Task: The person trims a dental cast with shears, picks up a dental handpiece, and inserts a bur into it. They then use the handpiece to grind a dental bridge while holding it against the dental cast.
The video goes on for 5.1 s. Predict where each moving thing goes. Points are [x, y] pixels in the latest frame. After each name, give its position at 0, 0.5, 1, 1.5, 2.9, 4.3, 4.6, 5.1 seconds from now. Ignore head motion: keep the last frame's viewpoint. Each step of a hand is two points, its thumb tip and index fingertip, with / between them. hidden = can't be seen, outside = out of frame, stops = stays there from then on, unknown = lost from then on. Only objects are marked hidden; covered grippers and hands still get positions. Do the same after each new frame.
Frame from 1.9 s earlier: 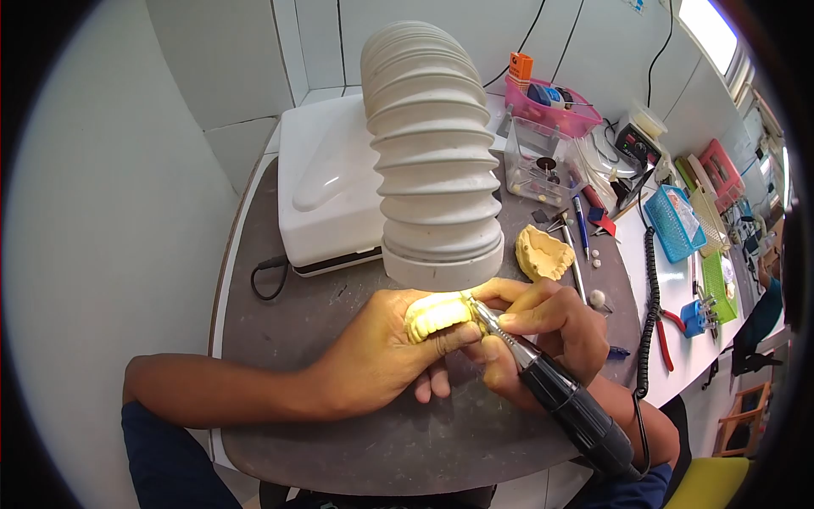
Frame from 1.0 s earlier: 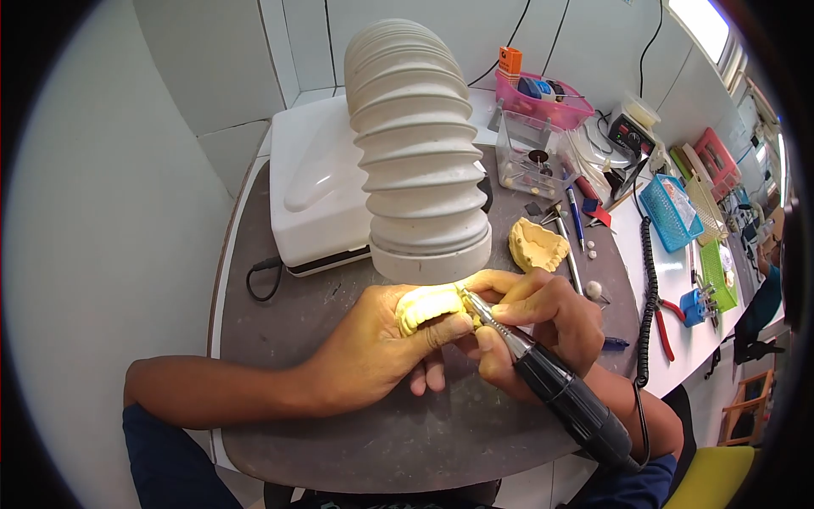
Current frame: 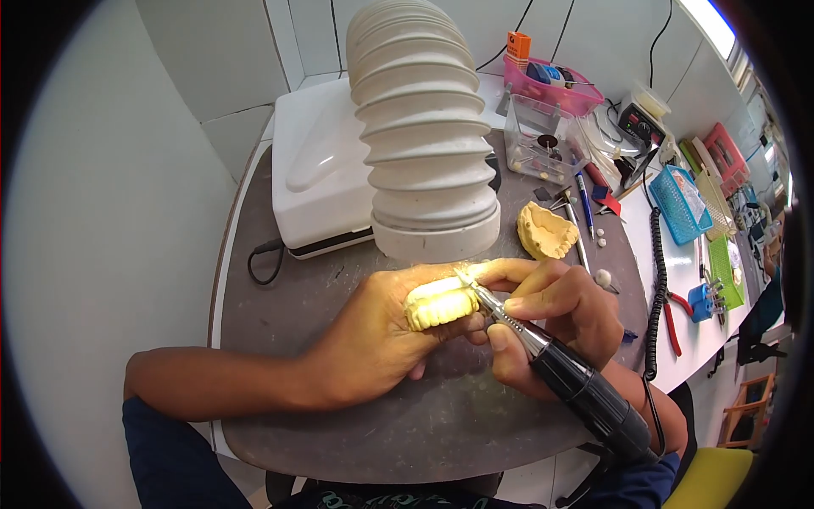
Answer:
left hand: [483, 311]/[483, 289] [485, 312]/[486, 289] [486, 308]/[483, 291] [486, 305]/[483, 296] [480, 311]/[477, 288] [483, 309]/[482, 291] [481, 306]/[478, 297] [478, 298]/[475, 309]

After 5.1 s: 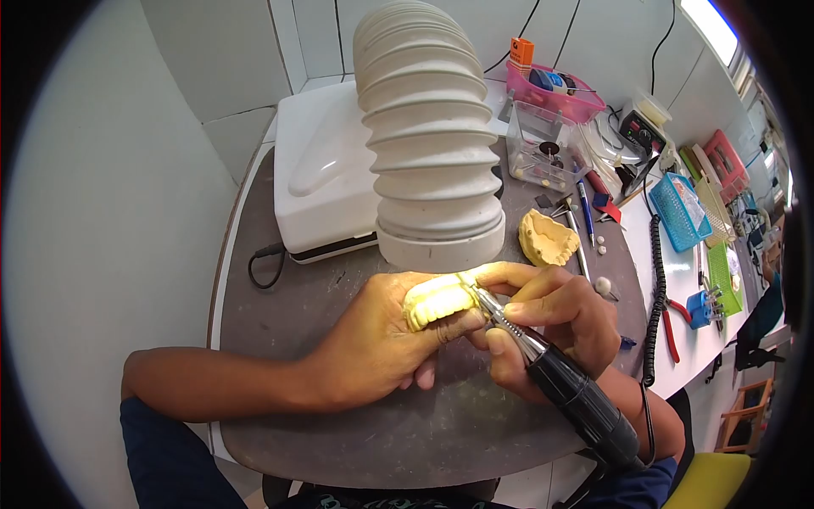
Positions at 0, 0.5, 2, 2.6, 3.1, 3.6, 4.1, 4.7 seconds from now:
yellow dental cast with white bridge: [443, 302] [441, 299] [456, 298] [455, 303] stops
left hand: [480, 306]/[476, 316] [483, 308]/[480, 315] [463, 282]/[483, 307] [444, 299]/[480, 291] [446, 301]/[482, 286] [442, 303]/[483, 287] [447, 304]/[485, 283] [443, 303]/[479, 320]
right hand: [478, 327]/[513, 307] [482, 325]/[514, 304] [489, 324]/[528, 295] [481, 331]/[516, 305] [484, 332]/[519, 309] [483, 330]/[521, 308] [489, 332]/[523, 312] [483, 338]/[520, 315]

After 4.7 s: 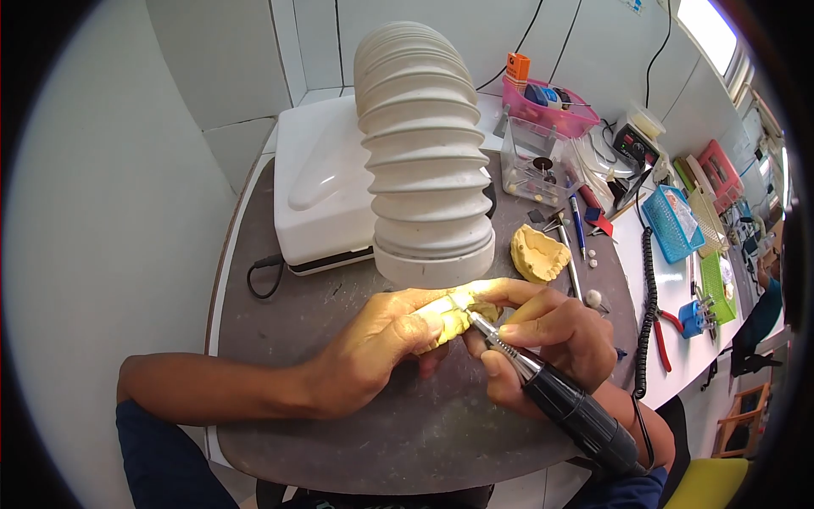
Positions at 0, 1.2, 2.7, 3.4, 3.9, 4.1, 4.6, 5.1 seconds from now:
left hand: [436, 316]/[471, 332] [441, 319]/[474, 314] [440, 308]/[476, 297] [442, 312]/[473, 308] [436, 306]/[469, 323] [437, 304]/[469, 323] [441, 312]/[471, 306] [440, 308]/[460, 338]

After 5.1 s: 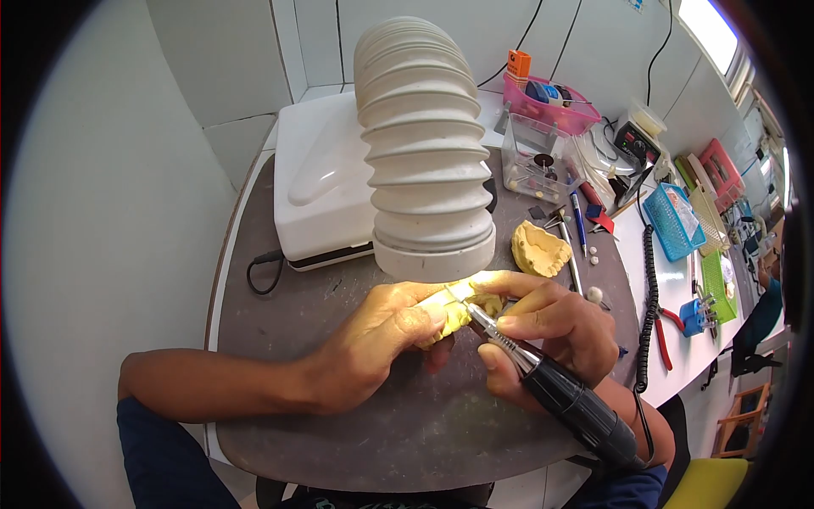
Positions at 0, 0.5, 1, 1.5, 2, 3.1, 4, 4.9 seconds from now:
black and silver dental handpiece: [556, 391] [557, 396] [557, 393] [579, 379] [571, 391] [573, 385] [558, 385] [566, 383]
left hand: [440, 303]/[460, 335] [447, 307]/[463, 329] [441, 303]/[459, 331] [450, 307]/[477, 311] [453, 313]/[469, 285] [445, 296]/[485, 304] [440, 296]/[478, 312] [444, 287]/[477, 318]
right hand: [480, 347]/[509, 315] [473, 349]/[506, 323] [481, 346]/[510, 318] [493, 335]/[529, 302] [490, 351]/[516, 322] [493, 337]/[528, 314] [477, 340]/[504, 320] [487, 336]/[516, 313]

